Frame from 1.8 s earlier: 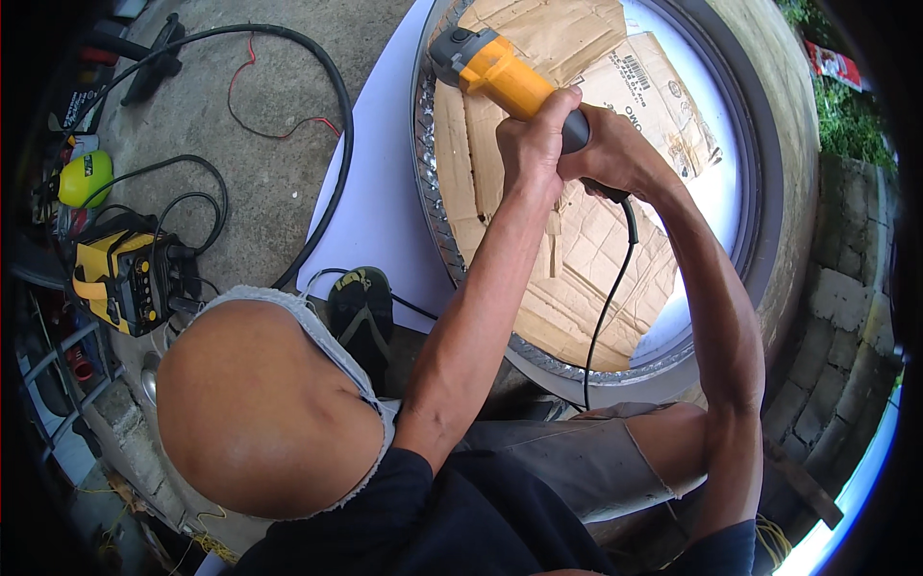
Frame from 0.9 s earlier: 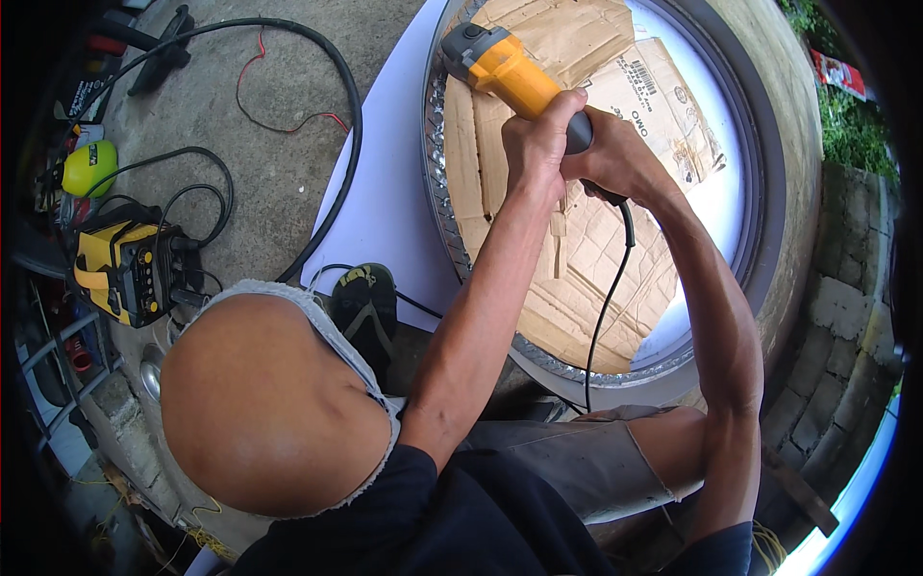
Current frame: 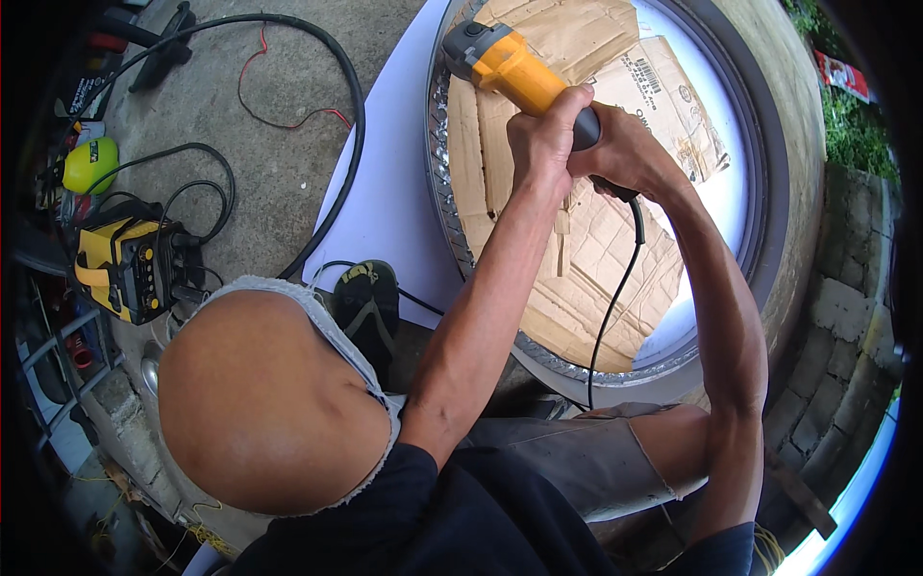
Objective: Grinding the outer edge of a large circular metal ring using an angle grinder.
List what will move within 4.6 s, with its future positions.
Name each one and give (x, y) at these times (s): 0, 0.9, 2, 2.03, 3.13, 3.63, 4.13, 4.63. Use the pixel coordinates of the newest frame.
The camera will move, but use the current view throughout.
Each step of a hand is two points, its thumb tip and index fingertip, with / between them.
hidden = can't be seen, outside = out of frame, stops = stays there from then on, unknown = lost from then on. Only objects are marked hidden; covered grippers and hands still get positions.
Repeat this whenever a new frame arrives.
yellow and grey corded angle grinder: (535, 88) (537, 84) (533, 85) (534, 85) (531, 84) (533, 84) (573, 92) (593, 101)
left hand: (586, 86)/(578, 96) (588, 82)/(580, 95) (585, 83)/(576, 96) (586, 83)/(577, 96) (582, 83)/(575, 94) (585, 80)/(576, 91) (629, 115)/(609, 114) (645, 116)/(629, 122)
right hand: (569, 162)/(574, 136) (573, 163)/(578, 136) (573, 163)/(575, 140) (573, 163)/(576, 140) (566, 163)/(573, 141) (570, 162)/(576, 143) (586, 186)/(597, 155) (610, 196)/(616, 168)

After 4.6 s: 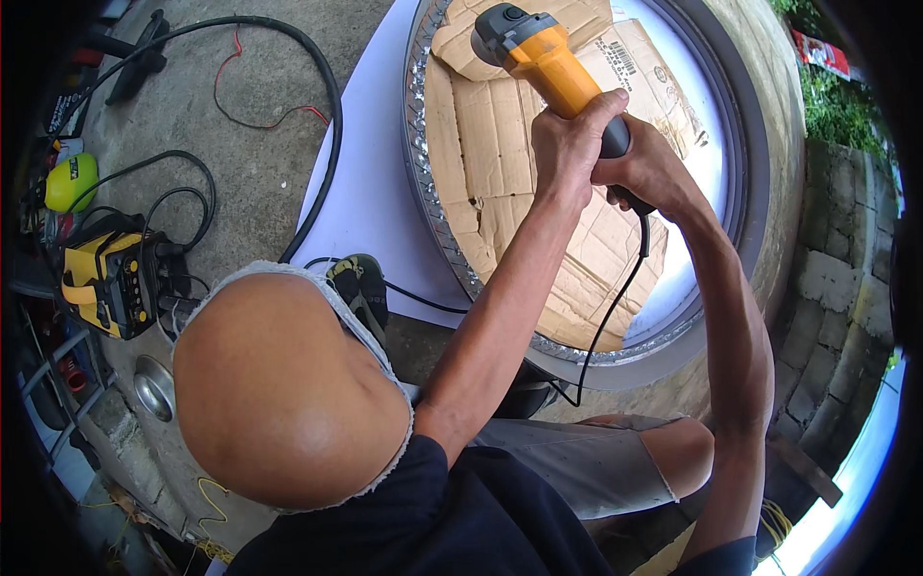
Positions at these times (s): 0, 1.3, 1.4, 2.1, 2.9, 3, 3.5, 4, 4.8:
yellow and grey corded angle grinder: (568, 85) (508, 63) (506, 62) (515, 61) (509, 58) stops
left hand: (620, 97)/(605, 104) (559, 62)/(549, 75) (557, 62)/(548, 76) (565, 59)/(555, 74) (559, 57)/(551, 73) stops
right hand: (590, 177)/(593, 150) (544, 139)/(551, 132) (543, 139)/(550, 132) (552, 137)/(556, 126) (546, 135)/(552, 125) (546, 135)/(552, 125) (546, 136)/(550, 125) stops

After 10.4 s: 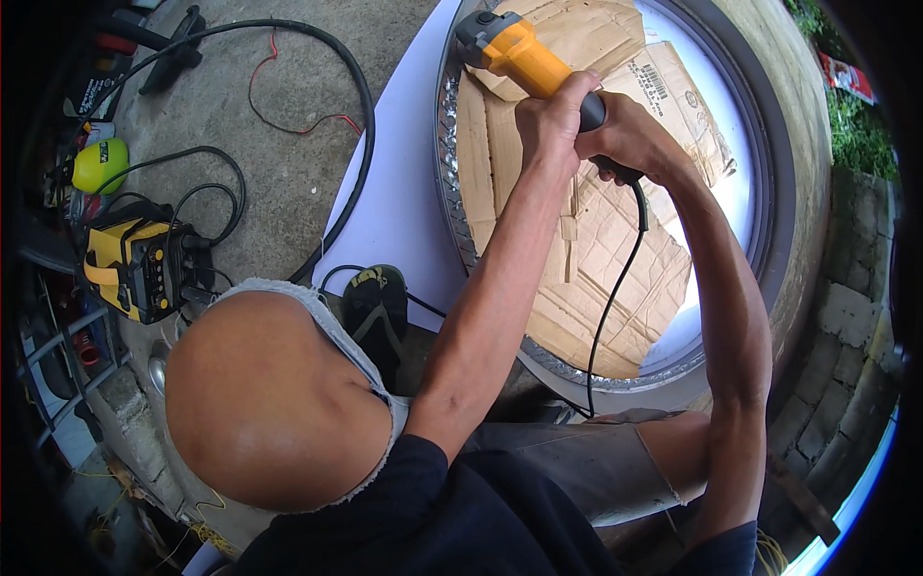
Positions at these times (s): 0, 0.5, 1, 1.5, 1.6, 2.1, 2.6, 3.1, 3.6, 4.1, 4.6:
yellow and grey corded angle grinder: (542, 72) (546, 76) (542, 75) (542, 75) (544, 73) (542, 72) (548, 75) (536, 72) (560, 80) (551, 81) (544, 65)
left hand: (593, 72)/(585, 84) (595, 74)/(585, 86) (595, 74)/(585, 85) (594, 75)/(585, 86) (594, 75)/(585, 85) (593, 74)/(582, 85) (599, 77)/(588, 88) (590, 81)/(577, 89) (610, 86)/(598, 98) (600, 84)/(588, 96) (594, 68)/(584, 81)
right hand: (580, 149)/(586, 137) (579, 153)/(588, 138) (577, 153)/(584, 139) (577, 152)/(585, 138) (578, 152)/(585, 138) (577, 152)/(584, 138) (578, 153)/(587, 143) (564, 153)/(576, 148) (590, 165)/(596, 155) (582, 164)/(585, 152) (577, 144)/(585, 138)

